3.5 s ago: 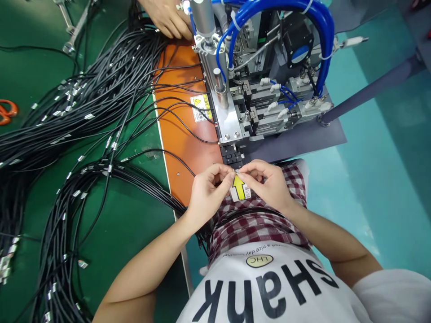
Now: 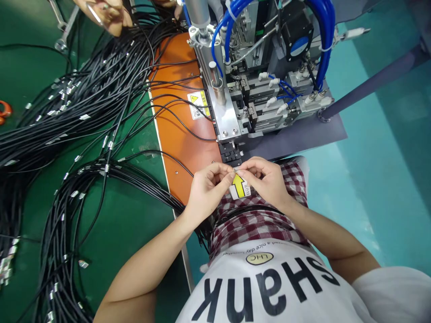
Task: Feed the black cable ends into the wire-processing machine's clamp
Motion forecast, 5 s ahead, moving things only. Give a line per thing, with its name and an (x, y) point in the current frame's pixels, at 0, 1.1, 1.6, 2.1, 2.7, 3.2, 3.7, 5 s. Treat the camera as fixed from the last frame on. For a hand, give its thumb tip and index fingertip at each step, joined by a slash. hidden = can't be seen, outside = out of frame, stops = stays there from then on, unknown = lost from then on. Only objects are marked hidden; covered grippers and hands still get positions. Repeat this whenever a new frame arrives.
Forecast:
thin black cable: (160, 152) (170, 132) (173, 128) (173, 127) stops
left hand: (238, 175)/(235, 175) (228, 157)/(234, 153) (226, 156)/(236, 150) stops
right hand: (239, 172)/(239, 174) (244, 146)/(246, 152) (245, 145)/(246, 151) (244, 145)/(246, 150) (245, 146)/(246, 150) (245, 145)/(246, 150) (245, 144)/(246, 149) (248, 147)/(248, 150)

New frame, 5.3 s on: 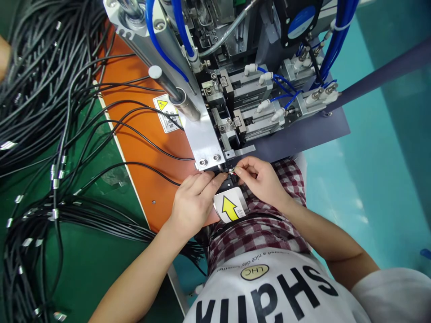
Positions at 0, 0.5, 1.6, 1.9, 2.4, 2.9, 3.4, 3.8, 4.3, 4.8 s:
left hand: (214, 185)/(225, 176) (213, 187)/(224, 176) (214, 189)/(224, 176) (219, 195)/(224, 177) (214, 190)/(225, 177) stops
right hand: (238, 170)/(237, 172) (235, 170)/(236, 172) (240, 175)/(234, 172) (235, 172)/(233, 174) (235, 169)/(235, 172) (241, 179)/(234, 172) (235, 171)/(233, 172) stops

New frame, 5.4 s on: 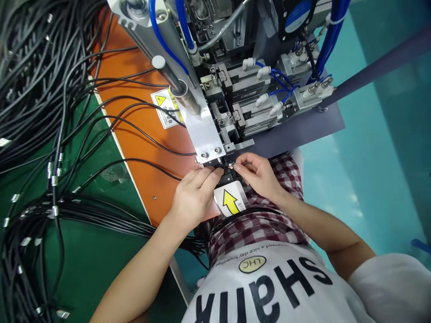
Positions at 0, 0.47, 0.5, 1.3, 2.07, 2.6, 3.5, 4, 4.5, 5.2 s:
thin black cable: (125, 160) (125, 159) (125, 159) (127, 160) (121, 163) (122, 163) (39, 131) stops
left hand: (214, 180)/(224, 172) (215, 184)/(222, 172) (215, 183)/(222, 172) (214, 184)/(224, 172) (213, 188)/(223, 176) (204, 200)/(210, 181) (204, 201)/(209, 182) (198, 187)/(197, 163) (62, 163)/(76, 153) (77, 239)/(103, 229)
right hand: (235, 166)/(238, 169) (241, 165)/(234, 162) (240, 164)/(234, 162) (233, 163)/(237, 169) (243, 167)/(239, 167) (234, 166)/(238, 170) (245, 165)/(246, 171) (256, 176)/(258, 179) (271, 181)/(271, 181) (282, 181)/(282, 183)

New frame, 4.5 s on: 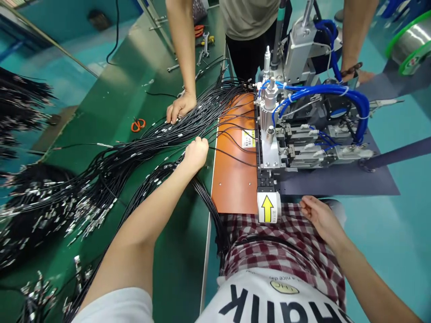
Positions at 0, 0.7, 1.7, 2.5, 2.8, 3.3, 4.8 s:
thin black cable: hidden (196, 182) (186, 161) (186, 201) (190, 191) (190, 197) (224, 187)
left hand: (202, 148)/(205, 146) (197, 180)/(204, 182) (189, 164)/(187, 169) (149, 177)/(151, 177) (187, 155)/(180, 148) unknown
right hand: (305, 199)/(304, 202) (314, 201)/(314, 205) (232, 227)/(240, 189) (244, 226)/(240, 238) (246, 233)/(240, 238) (250, 234)/(242, 242) (262, 263)/(260, 257)

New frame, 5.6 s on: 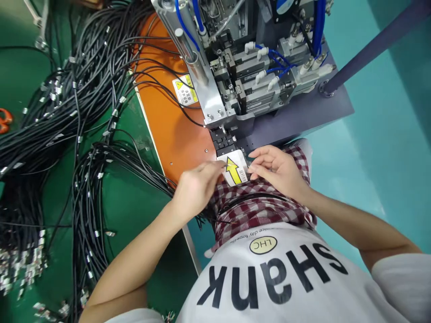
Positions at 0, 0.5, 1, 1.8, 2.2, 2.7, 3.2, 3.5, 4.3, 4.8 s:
left hand: (223, 174)/(228, 168) (225, 172)/(226, 168) (230, 169)/(232, 165) (227, 158)/(229, 158) (227, 161)/(227, 159) (229, 161)/(228, 159) (228, 161)/(226, 160) (228, 162)/(225, 160) (228, 162)/(228, 163) (230, 164)/(230, 163)
right hand: (252, 168)/(251, 159) (231, 163)/(234, 164) (236, 165)/(237, 164) (232, 165)/(235, 167) (232, 167)/(234, 170) (233, 166)/(234, 169) (232, 167)/(234, 170) (232, 167)/(234, 169) (235, 157)/(231, 159) (234, 160)/(236, 162)

